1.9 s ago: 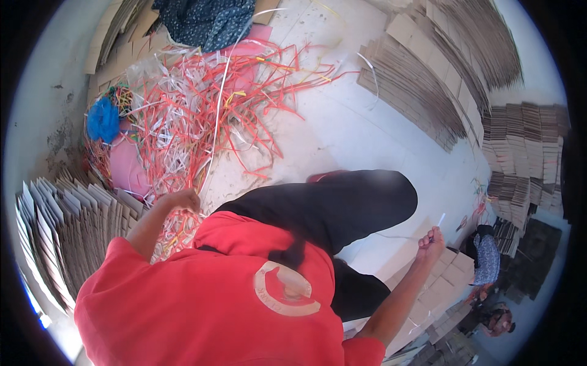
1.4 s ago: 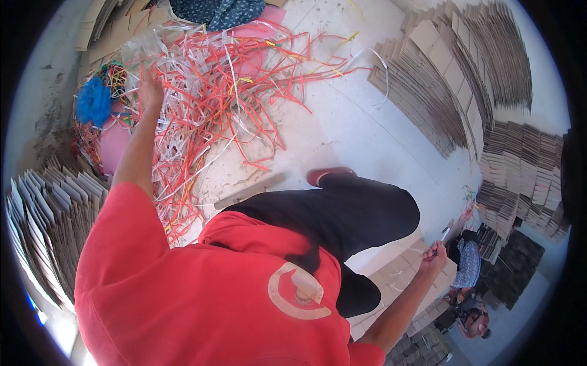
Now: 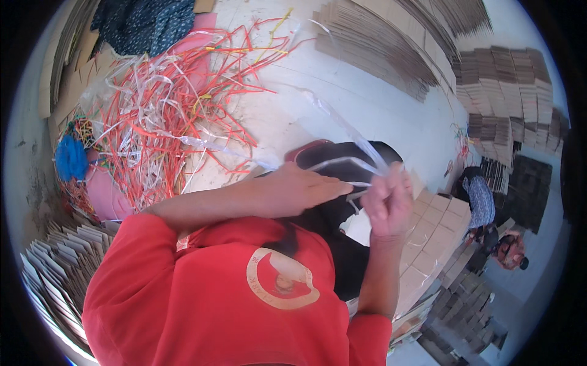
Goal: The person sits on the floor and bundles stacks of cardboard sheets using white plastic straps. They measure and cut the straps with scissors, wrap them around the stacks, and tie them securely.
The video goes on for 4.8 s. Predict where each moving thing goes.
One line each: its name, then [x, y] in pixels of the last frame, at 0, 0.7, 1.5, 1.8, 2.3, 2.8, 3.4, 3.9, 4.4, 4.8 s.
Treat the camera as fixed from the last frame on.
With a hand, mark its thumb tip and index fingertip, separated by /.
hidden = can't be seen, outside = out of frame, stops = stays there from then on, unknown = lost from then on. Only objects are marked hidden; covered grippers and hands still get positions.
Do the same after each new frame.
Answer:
long translucent white plastic strap: [316, 165] [346, 181] [340, 54] [443, 95] [470, 109] [453, 97] [387, 194] [427, 228] [411, 220] [383, 194]
short white plastic strap: [390, 174] [460, 219] [488, 192] [478, 128] [503, 176] [474, 190] [457, 269] [459, 265] [458, 267] [451, 265]
left hand: [315, 197]/[348, 188] [170, 53]/[197, 18] outside [457, 78]/[467, 68] [439, 57]/[423, 66] outside outside [351, 199]/[402, 177] [316, 96]/[306, 94] [260, 76]/[268, 72]
right hand: [400, 173]/[393, 185] [459, 224]/[456, 224] [481, 189]/[478, 190] [457, 133]/[450, 104] [491, 163]/[485, 166] [465, 192]/[462, 198] [450, 268]/[447, 272] [454, 264]/[452, 265] [436, 269]/[441, 268] [434, 262]/[438, 260]

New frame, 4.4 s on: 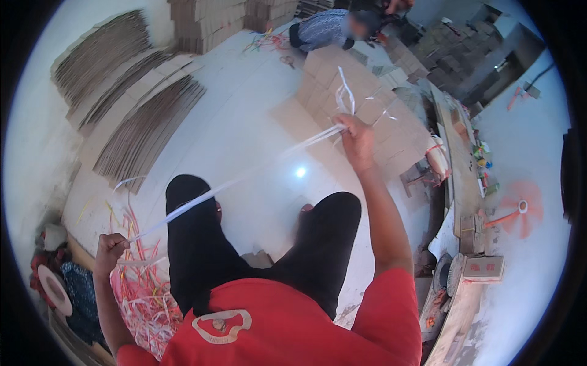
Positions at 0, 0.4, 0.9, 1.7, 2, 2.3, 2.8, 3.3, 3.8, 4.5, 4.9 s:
long translucent white plastic strap: [234, 181] [212, 203] [173, 232] [167, 233] [165, 233] [169, 232] stops
short white plastic strap: [345, 91] [329, 110] [262, 135] [293, 153] [295, 160] [257, 155] [254, 171] [248, 169] [253, 168] [248, 179] [250, 171]
left hand: [126, 246]/[125, 251] [126, 264]/[126, 256] [263, 149]/[274, 146] [254, 170]/[260, 174] [246, 171]/[254, 172] [244, 167]/[251, 161] [246, 169]/[248, 168] [237, 166]/[237, 164] [233, 160]/[235, 157] [248, 169]/[248, 168] [248, 170]/[251, 173]
right hand: [340, 128]/[338, 120] [318, 137]/[314, 132] [267, 171]/[260, 165] [264, 154]/[260, 159] [263, 156]/[258, 160] [261, 159]/[259, 170] [249, 183]/[253, 187] [257, 176]/[252, 173] [265, 173]/[260, 168] [253, 169]/[247, 162] [252, 164]/[251, 159]

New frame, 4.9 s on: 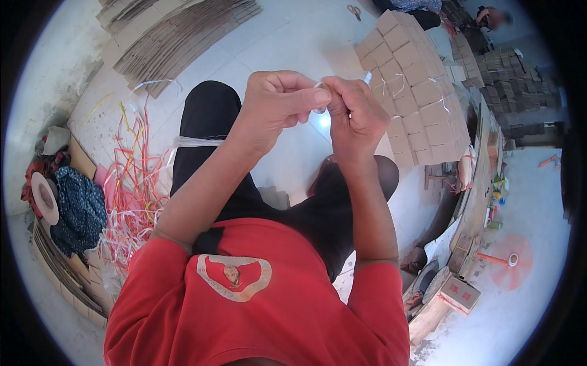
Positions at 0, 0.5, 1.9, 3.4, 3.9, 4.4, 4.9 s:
long translucent white plastic strap: [194, 142] [190, 142] [190, 140] [269, 127] [240, 99] [314, 74] [307, 118]
short white plastic strap: [321, 96] [323, 98] [306, 96] [295, 132] [351, 138] [397, 138] [352, 164]
left hand: [322, 93]/[321, 98] [309, 92]/[309, 95] [298, 86]/[306, 85] [267, 132]/[266, 130] [151, 83]/[154, 85] [229, 24]/[228, 23] [279, 79]/[290, 72]
right hand: [326, 89]/[328, 83] [341, 93]/[338, 103] [316, 89]/[332, 119] [338, 125]/[353, 142] [397, 145]/[394, 151] [425, 146]/[423, 143] [421, 119]/[426, 119]

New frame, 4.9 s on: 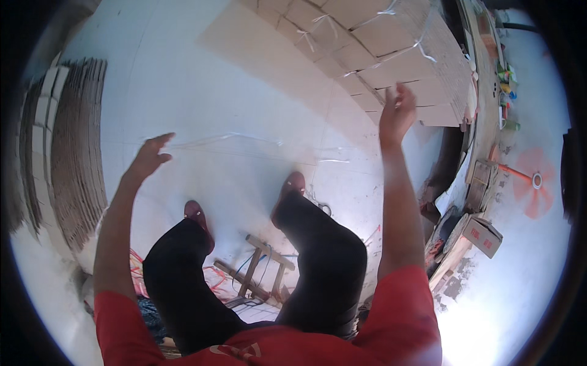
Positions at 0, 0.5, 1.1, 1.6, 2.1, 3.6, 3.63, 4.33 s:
tied bundle of cardboard sheets: [385, 50] [377, 4] [392, 4] [396, 5] [405, 8] [390, 35] [390, 35] [387, 28]
knotted white plastic strap: hidden [414, 26] [416, 38] [428, 20] [434, 17] [426, 21] [424, 20] [406, 31]
left hand: [169, 159]/[173, 135] [192, 178]/[204, 131] outside [395, 3]/outside outside outside/[428, 1] [407, 5]/[430, 11] [418, 22]/[422, 26]
right hand: [390, 89]/[399, 83] [397, 46]/[401, 52] [413, 57]/[410, 59] [435, 26]/[428, 24] [456, 22]/[450, 24] [427, 36]/[429, 33] [424, 35]/[427, 32] [381, 48]/[382, 47]

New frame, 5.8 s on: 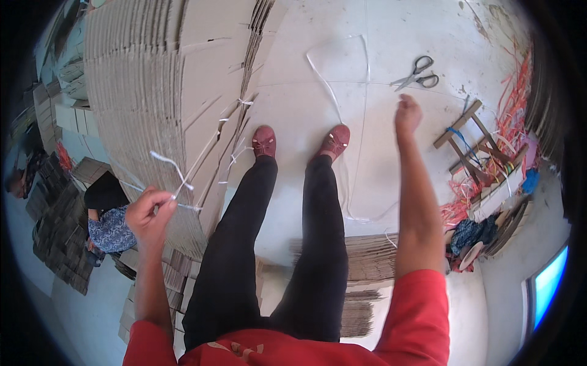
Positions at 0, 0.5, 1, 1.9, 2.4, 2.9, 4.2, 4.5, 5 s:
knotted white plastic strap: [183, 183] [173, 191] [174, 194] [188, 190] [181, 186] [172, 186] [174, 183] [172, 189] [168, 189]
black-handled scissors: [415, 76] [412, 89] [398, 108] [276, 213] [253, 229] [222, 216] [168, 237] [192, 253] [173, 237]
left hand: [173, 203]/[171, 200] [167, 208]/[162, 205] [168, 211]/[164, 207] [187, 203]/[186, 199] [174, 200]/[172, 196] [159, 202]/[157, 197] [162, 198]/[161, 194] [162, 203]/[158, 198] [160, 202]/[154, 197]
right hand: [402, 102]/[400, 94] [431, 88]/[428, 70] [402, 115]/[406, 114] [277, 220]/[278, 209] [275, 236]/[276, 224] [263, 236]/[252, 217] [190, 256]/[178, 202] [206, 259]/[196, 232] [181, 238]/[181, 223]

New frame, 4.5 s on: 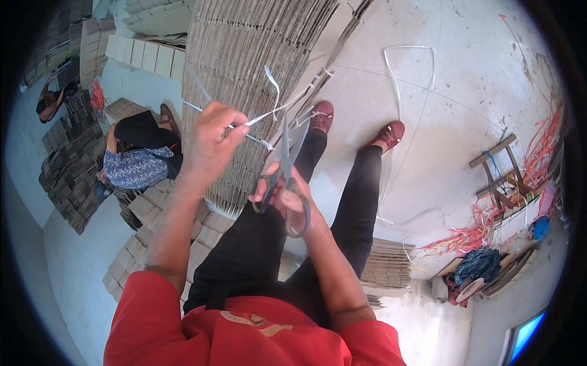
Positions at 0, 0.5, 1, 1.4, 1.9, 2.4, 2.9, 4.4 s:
knotted white plastic strap: [261, 117] [258, 115] [256, 116] [261, 117] [264, 114] [218, 115] hidden [278, 122]
black-handled scissors: [285, 174] [267, 154] [258, 148] [268, 145] [264, 139] [363, 145] [376, 103] [383, 100]
left hand: [244, 129]/[242, 122] [242, 127]/[239, 119] [234, 128]/[234, 118] [244, 125]/[246, 117] [245, 124]/[248, 119] [243, 136]/[247, 128] [237, 146]/[243, 135] [272, 119]/[274, 115]
right hand: [278, 196]/[268, 170] [257, 168]/[253, 158] [248, 158]/[246, 152] [257, 158]/[254, 152] [251, 155]/[252, 154] [336, 145]/[360, 132] [362, 109]/[377, 96] [294, 135]/[299, 131]

